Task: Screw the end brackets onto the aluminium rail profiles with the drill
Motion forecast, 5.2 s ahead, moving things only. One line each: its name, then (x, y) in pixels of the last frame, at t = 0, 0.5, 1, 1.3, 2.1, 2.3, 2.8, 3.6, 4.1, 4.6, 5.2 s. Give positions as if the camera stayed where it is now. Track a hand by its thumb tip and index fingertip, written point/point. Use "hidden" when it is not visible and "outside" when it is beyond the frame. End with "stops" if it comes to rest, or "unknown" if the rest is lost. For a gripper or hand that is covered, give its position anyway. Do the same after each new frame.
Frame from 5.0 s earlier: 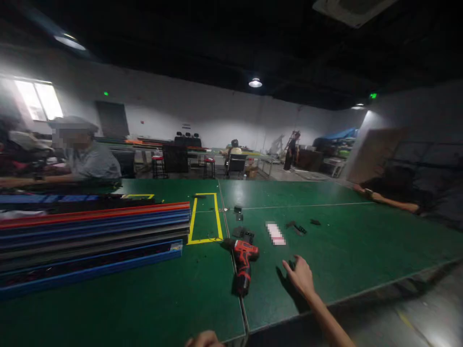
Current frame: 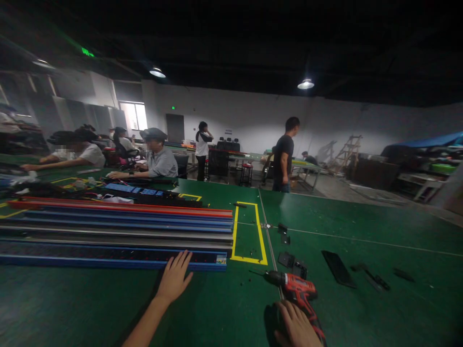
blue aluminium rail with sockets: (101, 256) (87, 253) (85, 250) (72, 258) (89, 276) (81, 273) (70, 274) (64, 282) (70, 284) (94, 280) (138, 288)
left hand: (189, 271)/(191, 254) (182, 268)/(188, 253) (180, 273)/(185, 254) (174, 283)/(182, 261) (149, 295)/(153, 269) (136, 293)/(139, 269) (136, 295)/(136, 273) (151, 302)/(147, 273) (149, 305)/(149, 272) (138, 293)/(144, 272) (189, 282)/(191, 266)
right hand: (284, 334)/(273, 307) (220, 276)/(219, 251) (220, 274)/(219, 261) (217, 278)/(217, 273) (214, 306)/(218, 275) (214, 306)/(217, 277) (191, 312)/(205, 282) (206, 300)/(215, 280) (205, 299)/(214, 282) (197, 310)/(211, 280) (299, 267)/(300, 268)

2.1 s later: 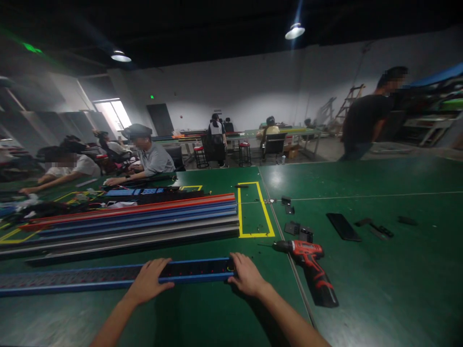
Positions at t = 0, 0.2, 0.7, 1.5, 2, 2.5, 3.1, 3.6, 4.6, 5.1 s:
blue aluminium rail with sockets: (109, 278) (100, 277) (91, 279) (86, 288) (93, 288) (114, 281) (157, 278) stops
black end bracket: (306, 235) (306, 235) (306, 235) (306, 235) (306, 235) (306, 235) hidden hidden (309, 237) (314, 239)
left hand: (171, 280)/(169, 259) (159, 281)/(157, 261) (160, 283)/(155, 265) (174, 286)/(165, 263) (172, 289)/(166, 262) (161, 281)/(162, 263) (203, 264)/(203, 250) (221, 284)/(216, 263) (223, 281)/(217, 260) (224, 281)/(218, 260)
right hand: (230, 280)/(229, 254) (229, 280)/(228, 255) (210, 287)/(218, 261) (223, 275)/(228, 258) (221, 275)/(227, 260) (216, 285)/(224, 259) (305, 233)/(306, 234) (297, 227)/(301, 230) (315, 235)/(314, 237) (311, 237)/(319, 239)

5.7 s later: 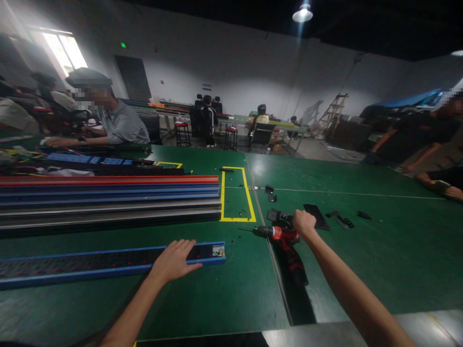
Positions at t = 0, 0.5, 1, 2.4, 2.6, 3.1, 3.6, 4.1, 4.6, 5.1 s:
blue aluminium rail with sockets: (105, 264) (105, 264) (86, 268) (98, 265) (102, 262) (126, 258) (133, 254) (122, 260) stops
black end bracket: (292, 221) (235, 253) (230, 252) (228, 252) (230, 251) (229, 251) (227, 248) (228, 254) stops
left hand: (201, 264)/(195, 241) (202, 263)/(195, 242) (202, 263)/(196, 242) (200, 264)/(194, 243) (199, 265)/(193, 243) (196, 267)/(191, 247) (196, 262)/(192, 243) (196, 266)/(193, 243) (216, 238)/(218, 233) (235, 238)/(235, 236)
right hand: (296, 217)/(295, 219) (237, 246)/(238, 251) (232, 249)/(233, 247) (221, 268)/(221, 238) (221, 269)/(220, 240) (221, 269)/(220, 243) (218, 265)/(220, 238) (219, 278)/(223, 237) (248, 244)/(240, 239) (243, 242)/(239, 239)

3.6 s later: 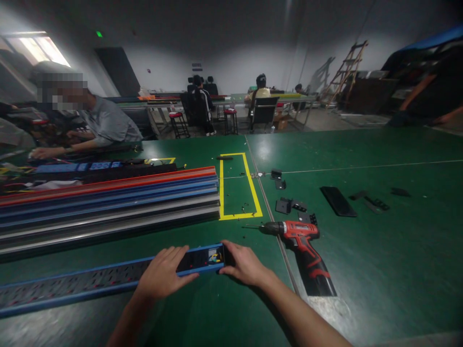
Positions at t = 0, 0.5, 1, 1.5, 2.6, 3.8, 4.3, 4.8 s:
blue aluminium rail with sockets: (109, 280) (85, 298) (81, 305) stops
red and black cordless drill: (302, 242) (302, 242) (302, 242) (302, 242) (303, 237) (323, 283) stops
black end bracket: (228, 255) (228, 264) stops
left hand: (194, 272)/(190, 249) (193, 279)/(190, 250) (211, 247)/(214, 240) (238, 240)/(237, 238) (169, 286)/(169, 273) (248, 284)/(246, 282) stops
right hand: (219, 276)/(220, 242) (220, 294)/(223, 241) (254, 245)/(245, 240) (248, 244)/(244, 240) (259, 229)/(261, 231) (269, 278)/(269, 283) stops

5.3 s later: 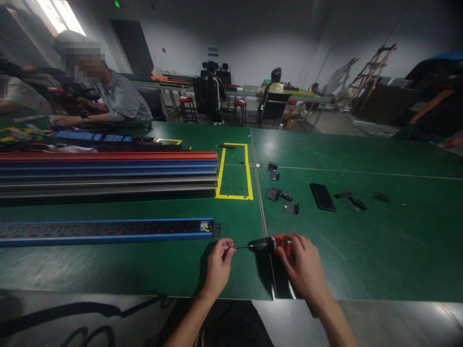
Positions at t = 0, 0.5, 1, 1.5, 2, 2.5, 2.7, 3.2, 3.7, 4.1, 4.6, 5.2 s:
blue aluminium rail with sockets: (103, 231) (103, 231) (103, 231) (103, 231) (103, 231) (109, 228) (112, 227) (118, 226) (111, 227) stops
red and black cordless drill: (287, 249) (289, 252) (289, 253) (293, 268) (296, 280) (292, 273) (293, 273) (286, 265) (279, 253) (277, 251) (275, 245) (274, 242)
small black screw: (233, 248) (233, 248) (226, 243) (227, 244) (232, 241) (230, 244) (229, 239) (222, 237) (221, 234) (220, 233) hidden hidden
left hand: (233, 247)/(232, 243) (234, 249)/(234, 243) (233, 254)/(229, 240) (220, 272)/(216, 256) (197, 231)/(202, 228) (202, 226)/(220, 225) (201, 227)/(218, 228) (204, 226)/(216, 228) stops
right hand: (281, 247)/(282, 240) (290, 270)/(296, 266) (292, 271)/(298, 275) (293, 287)/(295, 287) (302, 270)/(282, 285) (295, 276)/(285, 278) (300, 277)/(284, 280) (292, 280)/(279, 274) (283, 267)/(272, 260) (281, 266)/(271, 261) (278, 262)/(267, 255) (277, 259)/(264, 250)

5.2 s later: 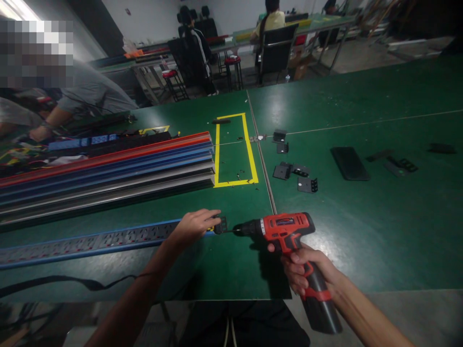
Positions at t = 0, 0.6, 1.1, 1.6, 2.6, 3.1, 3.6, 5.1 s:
blue aluminium rail with sockets: (103, 242) (103, 242) (101, 243) (103, 242) (53, 261) (53, 261) (53, 261) (105, 245)
right hand: (293, 260)/(275, 249) (289, 259)/(276, 251) (290, 258)/(278, 254) (285, 246)/(278, 250) (270, 244)/(284, 251) stops

